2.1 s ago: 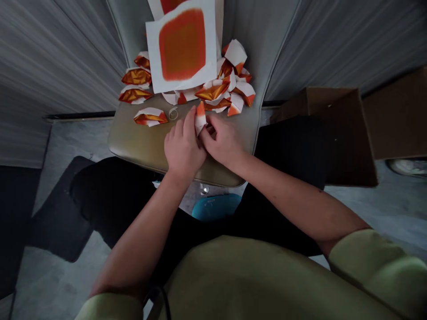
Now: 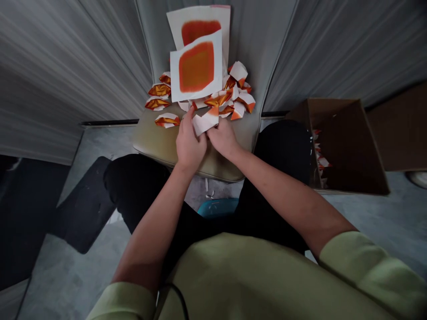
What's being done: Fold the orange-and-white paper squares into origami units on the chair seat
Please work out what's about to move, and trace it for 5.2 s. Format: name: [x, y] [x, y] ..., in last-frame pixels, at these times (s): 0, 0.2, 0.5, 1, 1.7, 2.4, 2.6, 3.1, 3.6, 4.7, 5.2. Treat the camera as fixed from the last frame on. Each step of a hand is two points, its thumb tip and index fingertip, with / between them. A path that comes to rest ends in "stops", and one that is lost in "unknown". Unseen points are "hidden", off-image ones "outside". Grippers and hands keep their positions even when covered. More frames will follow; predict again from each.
folded orange-and-white origami ingot: [206, 121] [206, 122] [218, 115] [216, 139] [206, 134] [214, 126] [216, 125] [207, 124] [204, 124] [203, 126] [201, 133]
left hand: [202, 131]/[194, 107] [200, 129]/[193, 105] [214, 132]/[188, 101] [204, 125]/[212, 129] [200, 127]/[201, 121] [205, 129]/[199, 112] [210, 138]/[203, 115] [204, 132]/[199, 119] [200, 128]/[198, 119] [202, 126]/[201, 120] [203, 129]/[201, 126]
right hand: [205, 123]/[201, 125] [206, 123]/[200, 122] [213, 116]/[206, 107] [211, 141]/[202, 129] [208, 131]/[207, 122] [213, 129]/[214, 119] [215, 127]/[215, 119] [208, 138]/[206, 113] [206, 139]/[204, 113] [205, 141]/[204, 115] [202, 147]/[203, 118]

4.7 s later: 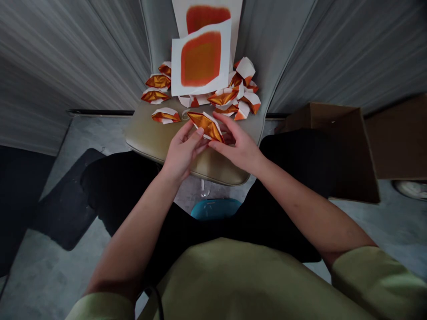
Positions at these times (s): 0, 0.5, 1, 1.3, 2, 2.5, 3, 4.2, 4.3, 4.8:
folded orange-and-white origami ingot: [206, 125] [202, 133] [210, 130] [214, 130] [209, 136] [158, 69] [163, 84] stops
left hand: [205, 126]/[203, 119] [205, 129]/[203, 125] [198, 125]/[192, 112] [198, 124]/[195, 113] [197, 123]/[199, 123] [143, 63]/[142, 70] [155, 44]/[147, 53] [208, 55]/[211, 30] [212, 39]/[215, 24] [224, 27]/[220, 35]
right hand: [208, 143]/[208, 114] [203, 149]/[206, 117] [215, 129]/[214, 123] [218, 130]/[214, 128] [214, 137]/[211, 134] [231, 116]/[223, 119] [232, 109]/[227, 112] [210, 121]/[209, 129] [205, 125]/[205, 133] [196, 138]/[196, 144]

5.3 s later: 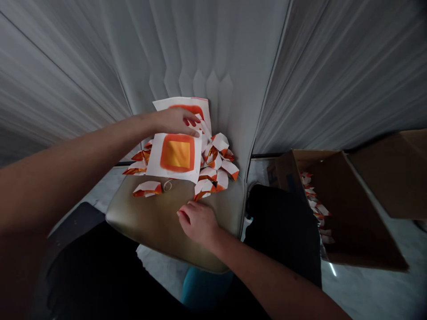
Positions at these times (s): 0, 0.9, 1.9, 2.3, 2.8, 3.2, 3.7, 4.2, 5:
orange-and-white paper square: [177, 153] [123, 116] [173, 263] [186, 247] [174, 251] [179, 261] [177, 263] [178, 246] [165, 277]
left hand: [198, 136]/[199, 126] [79, 88]/[73, 88] [175, 259]/[172, 236] [173, 272]/[179, 264] [155, 271]/[163, 266] [162, 276]/[170, 271] [158, 267]/[166, 261] [162, 236]/[166, 233] [159, 239]/[162, 229]
right hand: [179, 213]/[180, 215] [182, 212]/[182, 217] [204, 244]/[210, 224] [213, 252]/[225, 223] [206, 283]/[199, 263] [216, 271]/[212, 249] [205, 282]/[201, 261] [204, 242]/[206, 243] [200, 220]/[201, 211]

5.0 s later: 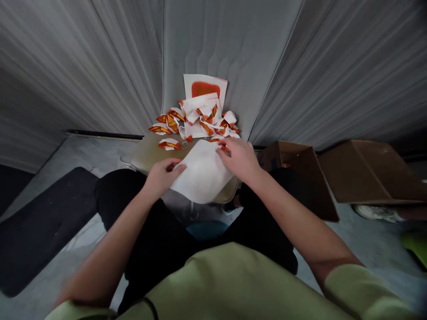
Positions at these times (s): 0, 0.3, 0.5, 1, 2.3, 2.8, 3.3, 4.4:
left hand: [185, 170]/[183, 168] [183, 171]/[183, 161] [190, 185]/[192, 174] [190, 193]/[191, 193] [203, 197]/[207, 183] [203, 193]/[207, 179] stops
right hand: [219, 154]/[218, 151] [207, 188]/[204, 184] [207, 190]/[203, 186] [209, 205]/[207, 193] [214, 179]/[213, 167] [214, 181]/[213, 172] [215, 177]/[217, 167] [202, 201]/[205, 182]

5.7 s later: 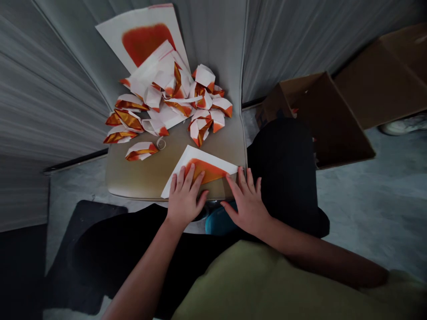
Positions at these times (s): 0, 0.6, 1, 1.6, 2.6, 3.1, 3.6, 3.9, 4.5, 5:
right hand: [225, 200]/[226, 174] [223, 200]/[225, 174] [209, 194]/[209, 168] [207, 193]/[207, 171] [219, 183]/[215, 173] [218, 182]/[216, 179] [223, 188]/[218, 180] [225, 192]/[221, 181] [226, 197]/[226, 179] [226, 196]/[228, 177]

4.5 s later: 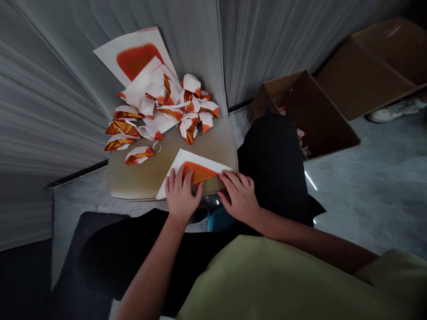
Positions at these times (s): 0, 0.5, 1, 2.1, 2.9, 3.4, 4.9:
orange-and-white paper square: [195, 172] [194, 172] [195, 176] [194, 169] [187, 174] [187, 177] [188, 178]
left hand: [200, 182]/[192, 171] [200, 182]/[191, 171] [202, 186]/[191, 175] [195, 173]/[185, 160] [186, 158]/[188, 163] [188, 160]/[188, 167] [187, 163]/[190, 170]
right hand: [220, 191]/[219, 174] [220, 190]/[221, 173] [223, 175]/[218, 163] [210, 148]/[207, 133] [186, 140]/[189, 144] [191, 143]/[189, 145] [196, 139]/[195, 142]

